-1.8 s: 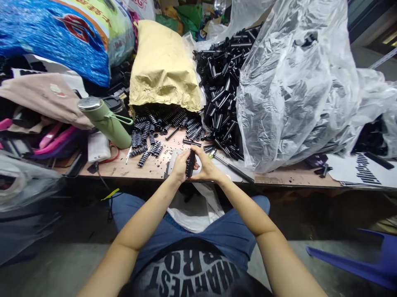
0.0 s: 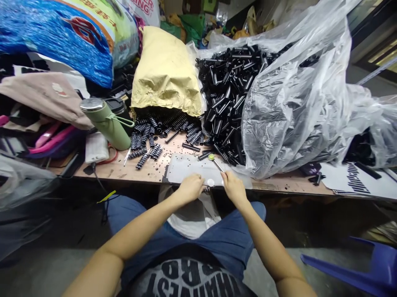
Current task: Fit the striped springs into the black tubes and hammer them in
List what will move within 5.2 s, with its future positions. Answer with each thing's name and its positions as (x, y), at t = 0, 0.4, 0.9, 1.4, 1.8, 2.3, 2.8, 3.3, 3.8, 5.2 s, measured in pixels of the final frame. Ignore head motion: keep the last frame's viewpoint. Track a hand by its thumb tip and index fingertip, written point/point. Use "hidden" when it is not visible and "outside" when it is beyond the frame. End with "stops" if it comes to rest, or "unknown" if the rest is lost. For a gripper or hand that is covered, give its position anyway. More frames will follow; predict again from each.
small hammer with yellow-green head: (220, 170) (225, 169) (236, 168) (236, 168) (236, 168) (236, 168) (236, 168) (236, 168) (236, 168) (220, 168)
black tube: (191, 148) (196, 146) (205, 164) (211, 180) (217, 171) (214, 172) (199, 167) (199, 167) (201, 169) (195, 171)
striped spring: hidden hidden hidden (193, 141) (185, 159) (192, 158) (194, 168) (195, 170) (198, 172) (192, 171)
left hand: (201, 174)/(203, 173) (195, 150)/(194, 154) (199, 144)/(197, 144) (194, 147)/(196, 138) (184, 157)/(182, 154) (195, 160)/(196, 156) (198, 156)/(198, 154) (200, 156)/(199, 154) (201, 166)/(202, 161) (204, 181)/(205, 167)
right hand: (221, 173)/(223, 177) (212, 168)/(217, 156) (198, 175)/(207, 150) (207, 192)/(213, 165) (212, 182)/(219, 159) (206, 184)/(217, 158) (194, 184)/(203, 151) (194, 183)/(202, 151) (193, 180)/(202, 158) (212, 170)/(210, 173)

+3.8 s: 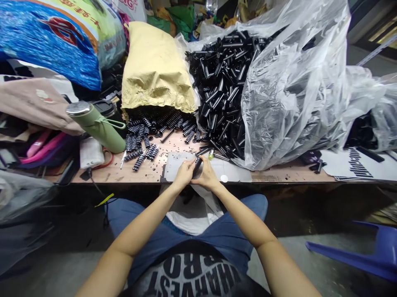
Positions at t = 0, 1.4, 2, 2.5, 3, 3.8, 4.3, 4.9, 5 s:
small hammer with yellow-green head: (214, 163) (212, 165) (223, 167) stops
black tube: (198, 167) (192, 169) (198, 207) hidden hidden hidden hidden hidden hidden
striped spring: (195, 169) (190, 169) (198, 209) hidden hidden hidden hidden hidden hidden
striped spring: hidden hidden hidden hidden (171, 147) (181, 155) (173, 154) stops
left hand: (197, 164)/(199, 158) (202, 178)/(202, 164) (197, 156)/(198, 149) (194, 134)/(195, 131) (175, 146)/(175, 140) (186, 155)/(186, 150) (177, 152)/(178, 150) stops
right hand: (191, 178)/(198, 155) (208, 167)/(207, 170) (217, 166)/(222, 168) (213, 140)/(213, 139) (203, 143)/(202, 143) (186, 151)/(183, 147) (192, 135)/(190, 135) (179, 149)/(178, 146) (180, 151)/(179, 148)

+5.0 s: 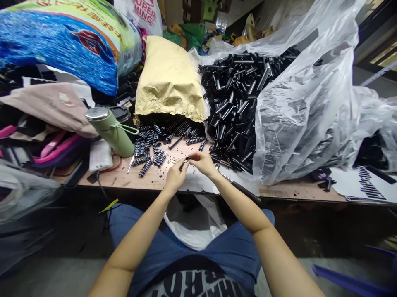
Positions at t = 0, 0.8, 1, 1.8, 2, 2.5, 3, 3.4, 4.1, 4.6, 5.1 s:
small hammer with yellow-green head: (239, 186) (239, 186) (239, 186) (239, 186) (239, 186) (239, 186) (235, 183) (224, 186) (227, 181) (233, 189) (233, 189)
striped spring: (184, 164) (193, 168) (194, 168) (192, 178) (193, 180) (201, 180) (200, 177) (194, 178) (192, 227) hidden hidden
black tube: hidden hidden (203, 164) (197, 177) (197, 178) (203, 178) (202, 177) (196, 178) (192, 225) hidden hidden
striped spring: hidden hidden hidden hidden hidden hidden hidden hidden hidden (190, 134) (183, 148)
black tube: hidden hidden hidden hidden hidden hidden hidden hidden hidden (206, 163) (174, 151)
right hand: (188, 160)/(187, 157) (217, 142)/(216, 143) (207, 162)/(206, 164) (197, 191)/(198, 161) (194, 193)/(196, 162) (196, 189)/(202, 166) (230, 184)/(229, 188) (218, 188)/(217, 192) (222, 180)/(226, 184) (208, 158)/(206, 158) (174, 150)/(175, 150)

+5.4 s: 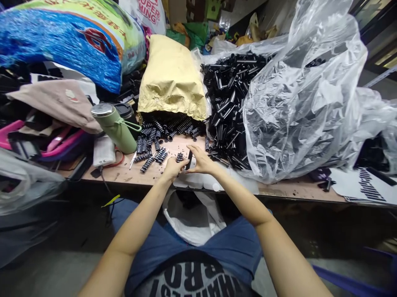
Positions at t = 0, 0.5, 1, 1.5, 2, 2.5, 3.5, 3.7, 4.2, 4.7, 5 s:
small hammer with yellow-green head: (233, 184) (233, 184) (233, 184) (233, 184) (237, 179) (211, 192) (241, 182) stops
striped spring: (180, 158) (187, 171) (193, 175) (199, 176) (201, 177) hidden hidden hidden hidden hidden hidden
black tube: (189, 159) (193, 171) (196, 172) (201, 173) (204, 175) (206, 177) hidden hidden hidden hidden hidden
striped spring: hidden hidden hidden hidden hidden hidden hidden (195, 136) (194, 155) (192, 166) (187, 167)
black tube: hidden hidden hidden hidden hidden hidden hidden (213, 134) (200, 161) (213, 184) (218, 179)
left hand: (190, 159)/(185, 161) (191, 156)/(193, 155) (198, 158)/(199, 160) (202, 173)/(203, 164) (198, 179)/(203, 174) (209, 189)/(210, 175) (201, 133)/(201, 126) (197, 139)/(194, 132) (206, 159)/(199, 160) (190, 171)/(190, 164) (188, 160)/(187, 158)
right hand: (187, 174)/(187, 145) (191, 187)/(193, 153) (191, 188)/(196, 155) (196, 183)/(201, 160) (232, 186)/(230, 190) (208, 192)/(209, 196) (219, 131)/(216, 128) (215, 132)/(212, 132) (197, 169)/(201, 147) (208, 197)/(214, 172) (211, 192)/(218, 166)

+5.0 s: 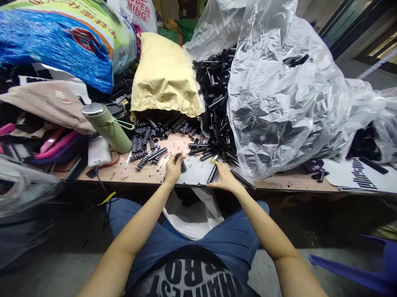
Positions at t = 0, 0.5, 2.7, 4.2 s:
small hammer with yellow-green head: (234, 173) (234, 173) hidden (221, 168)
striped spring: (181, 163) (189, 173) (201, 168) hidden
black tube: (213, 173) (193, 169) (204, 167) hidden
left hand: (182, 156)/(182, 155) (191, 155)/(195, 157) (196, 172)/(202, 167) (193, 134)/(192, 135)
right hand: (207, 186)/(213, 161) (190, 189)/(193, 153) unknown

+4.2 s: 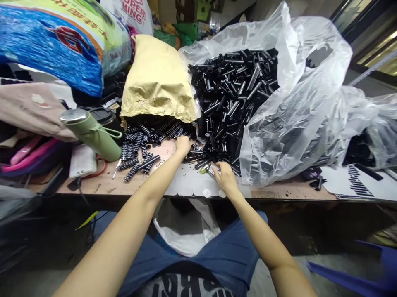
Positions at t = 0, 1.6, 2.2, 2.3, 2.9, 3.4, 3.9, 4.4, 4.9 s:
small hammer with yellow-green head: (216, 179) (231, 188) (231, 188) (231, 188) (231, 188) (225, 188) (194, 202) (223, 184) (229, 190)
striped spring: hidden (180, 167) (192, 182) (193, 181) (193, 181) (193, 180) (193, 208) (192, 245) hidden
black tube: hidden (205, 177) (197, 179) (198, 178) (196, 178) (197, 178) (193, 182) (191, 243) hidden
black tube: hidden hidden hidden hidden (203, 165) (203, 165) (203, 165) (203, 165) (201, 176)
left hand: (188, 140)/(187, 140) (185, 165)/(188, 160) (198, 164)/(201, 166) (200, 164)/(202, 167) (197, 180)/(197, 169) (190, 183)/(197, 178) (201, 193)/(202, 178) (204, 173)/(204, 173) (197, 179)/(195, 183)
right hand: (214, 166)/(215, 164) (198, 185)/(202, 169) (192, 198)/(198, 161) (191, 199)/(199, 162) (190, 189)/(196, 167) (223, 190)/(222, 194) (198, 201)/(201, 203) (223, 183)/(226, 186) (193, 185)/(201, 159)

